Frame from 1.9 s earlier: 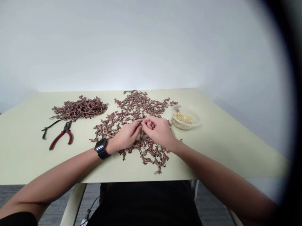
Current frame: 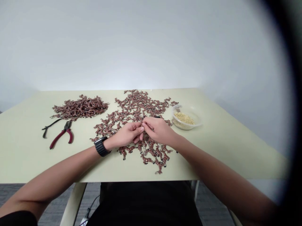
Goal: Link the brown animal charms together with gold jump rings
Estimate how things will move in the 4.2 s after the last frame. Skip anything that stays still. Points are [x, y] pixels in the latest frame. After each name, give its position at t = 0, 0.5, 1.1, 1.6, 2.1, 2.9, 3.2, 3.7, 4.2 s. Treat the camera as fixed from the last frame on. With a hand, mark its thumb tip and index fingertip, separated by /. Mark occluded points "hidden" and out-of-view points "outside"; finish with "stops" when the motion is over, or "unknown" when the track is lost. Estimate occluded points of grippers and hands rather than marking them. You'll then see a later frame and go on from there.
black-handled pliers: [156, 117] [156, 117] [156, 117] [150, 121] [146, 115] [145, 120] [151, 114] [147, 119] [144, 123]
brown animal charm: [142, 126] [143, 125] [141, 124] [134, 119] hidden hidden hidden [133, 116] [131, 120]
left hand: [146, 128]/[143, 137] [141, 129]/[145, 123] [144, 128]/[144, 129] [138, 118]/[138, 119] [141, 121]/[142, 125] [144, 124]/[141, 132] [140, 120]/[141, 123] [131, 116]/[137, 119] [132, 121]/[131, 128]
right hand: [146, 125]/[148, 129] [144, 122]/[147, 126] [145, 123]/[148, 129] [146, 125]/[155, 129] [156, 108]/[157, 118] [144, 124]/[145, 116] [149, 116]/[151, 115] [147, 121]/[146, 116] [144, 126]/[142, 120]

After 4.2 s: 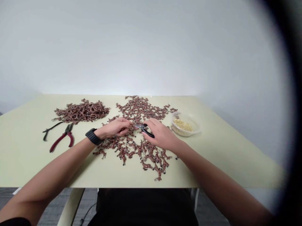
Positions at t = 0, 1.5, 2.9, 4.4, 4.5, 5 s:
brown animal charm: [132, 125] [137, 121] stops
left hand: [133, 126]/[131, 133] [137, 125]/[138, 130] [134, 122]/[140, 121] [135, 121]/[141, 121] [135, 121]/[141, 121] [137, 124]/[141, 116]

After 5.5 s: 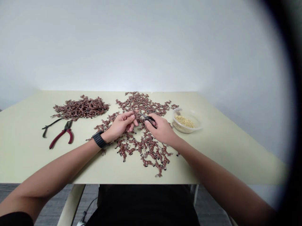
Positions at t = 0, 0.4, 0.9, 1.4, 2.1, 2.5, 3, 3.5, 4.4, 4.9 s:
black-handled pliers: [147, 118] [147, 120] [146, 123] [149, 120] [144, 121] [147, 119] [147, 121] [145, 123] [149, 121] [147, 124]
right hand: [147, 121]/[147, 123] [147, 124]/[146, 120] [145, 122]/[146, 129] [147, 123]/[147, 121] [145, 123]/[144, 128] [147, 121]/[147, 124] [147, 124]/[147, 122] [146, 120]/[144, 129] [147, 124]/[147, 122] [146, 120]/[143, 129]

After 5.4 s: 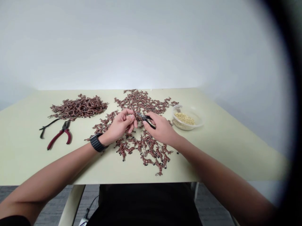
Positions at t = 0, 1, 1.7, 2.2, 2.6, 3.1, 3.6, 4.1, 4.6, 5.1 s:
left hand: [135, 116]/[134, 116] [135, 116]/[135, 118] [137, 119]/[135, 111] [133, 114]/[134, 116] [134, 114]/[136, 117] [133, 115]/[138, 114] [137, 120]/[137, 110] [132, 121]/[138, 109] [133, 114]/[137, 113] [133, 114]/[138, 113]
right hand: [145, 122]/[146, 120] [146, 122]/[145, 119] [147, 116]/[144, 127] [145, 123]/[145, 118] [146, 123]/[145, 118] [146, 122]/[147, 121] [142, 120]/[142, 126] [145, 117]/[144, 126] [146, 121]/[147, 118] [147, 121]/[145, 118]

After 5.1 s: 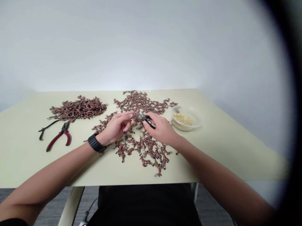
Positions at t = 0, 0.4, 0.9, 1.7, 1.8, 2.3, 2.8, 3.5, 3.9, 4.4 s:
left hand: [132, 115]/[137, 114] [132, 116]/[136, 115] [136, 120]/[136, 109] [133, 115]/[135, 110] [133, 115]/[135, 111] [134, 116]/[136, 111] [133, 122]/[136, 113] [132, 114]/[136, 113] [133, 115]/[136, 113] [136, 117]/[134, 115]
right hand: [146, 122]/[144, 119] [145, 123]/[145, 119] [142, 121]/[143, 126] [146, 120]/[147, 119] [146, 121]/[146, 119] [146, 122]/[146, 121] [147, 117]/[147, 128] [146, 122]/[147, 120] [146, 122]/[147, 122] [143, 122]/[144, 125]

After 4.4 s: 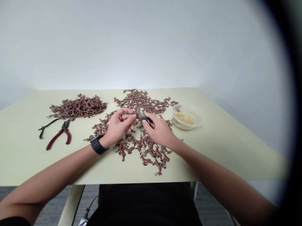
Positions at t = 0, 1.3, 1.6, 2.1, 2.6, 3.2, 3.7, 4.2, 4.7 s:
black-handled pliers: [145, 118] [146, 119] [146, 119] [144, 119] [142, 122] [145, 120] [145, 121] [140, 122] [143, 117]
left hand: [136, 116]/[134, 114] [135, 127]/[136, 120] [136, 125]/[136, 121] [136, 118]/[140, 112] [132, 118]/[136, 110] [135, 118]/[141, 115] [135, 118]/[141, 115] [134, 118]/[138, 110] [134, 116]/[136, 109]
right hand: [144, 121]/[145, 124] [145, 125]/[144, 118] [145, 124]/[144, 117] [144, 124]/[143, 120] [143, 121]/[141, 128] [143, 124]/[143, 121] [144, 125]/[143, 122] [141, 122]/[141, 130] [144, 119]/[143, 125]

